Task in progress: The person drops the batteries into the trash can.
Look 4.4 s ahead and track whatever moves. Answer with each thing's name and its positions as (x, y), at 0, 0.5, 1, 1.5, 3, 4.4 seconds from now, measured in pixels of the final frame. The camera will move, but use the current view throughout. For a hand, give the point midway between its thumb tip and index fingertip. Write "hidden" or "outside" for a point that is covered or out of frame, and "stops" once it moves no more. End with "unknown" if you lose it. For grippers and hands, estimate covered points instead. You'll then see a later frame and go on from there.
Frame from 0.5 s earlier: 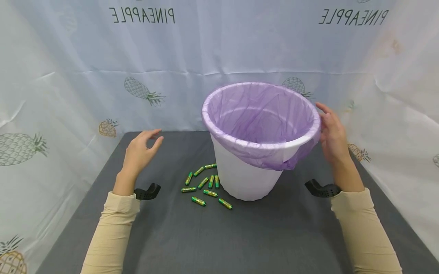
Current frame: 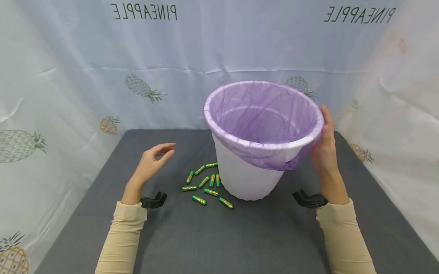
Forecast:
green and yellow battery: (190, 177) (190, 177) (190, 177) (190, 178) (187, 157) (183, 126)
left hand: (172, 149) (184, 168) (189, 177) (190, 179) (187, 160) (182, 127)
right hand: (327, 113) (325, 118) (326, 119) (322, 126) (322, 126) (324, 121)

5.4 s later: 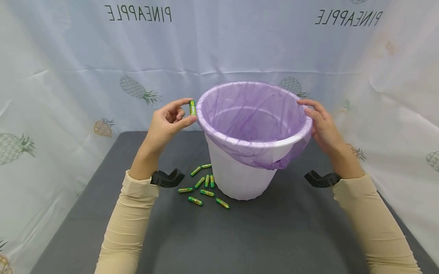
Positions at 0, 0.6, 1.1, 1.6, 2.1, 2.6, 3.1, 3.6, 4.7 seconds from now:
green and yellow battery: (193, 108) (202, 104) hidden hidden hidden hidden hidden hidden hidden
left hand: (192, 109) (202, 104) (203, 105) (188, 113) (179, 137) (176, 158) (178, 174) (175, 185) (177, 194)

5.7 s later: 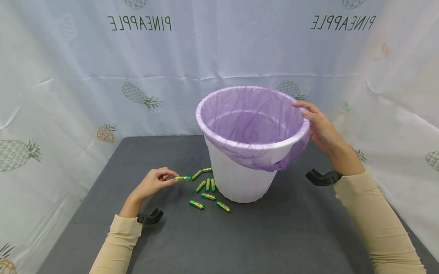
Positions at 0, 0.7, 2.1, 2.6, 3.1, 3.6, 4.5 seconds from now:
green and yellow battery: (182, 178) (184, 161) (178, 129) (183, 119) (199, 109) (206, 107) hidden
left hand: (175, 182) (177, 165) (170, 134) (175, 124) (190, 114) (197, 111) (205, 111)

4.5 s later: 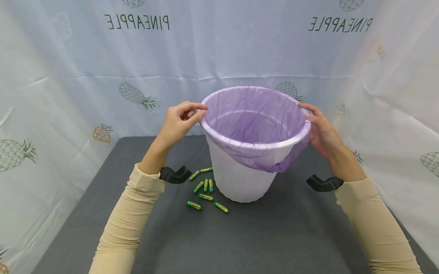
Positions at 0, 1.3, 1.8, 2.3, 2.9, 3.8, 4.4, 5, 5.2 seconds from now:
left hand: (204, 112) (184, 142) (184, 151) (187, 164) (189, 170) (195, 177) (191, 180) stops

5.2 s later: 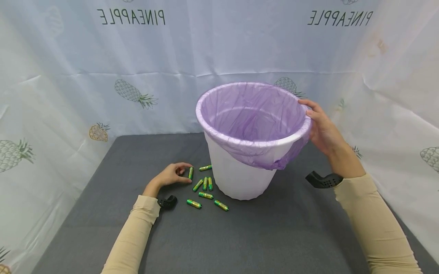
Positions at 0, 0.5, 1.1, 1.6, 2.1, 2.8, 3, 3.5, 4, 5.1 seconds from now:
green and yellow battery: (191, 174) (188, 166) (186, 156) (185, 150) (184, 143) (187, 135) (187, 133) (187, 124) (191, 119) (203, 110)
left hand: (190, 176) (188, 169) (187, 158) (185, 152) (185, 145) (186, 137) (187, 134) (188, 126) (191, 120) (203, 112)

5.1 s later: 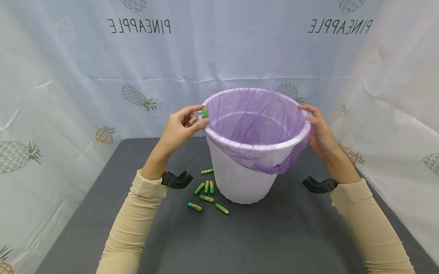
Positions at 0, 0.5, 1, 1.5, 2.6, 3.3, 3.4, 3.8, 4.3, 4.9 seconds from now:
left hand: (205, 115) (207, 116) (202, 116) (194, 118) (187, 135) (189, 147) (189, 148) (192, 155) (197, 163) (199, 168)

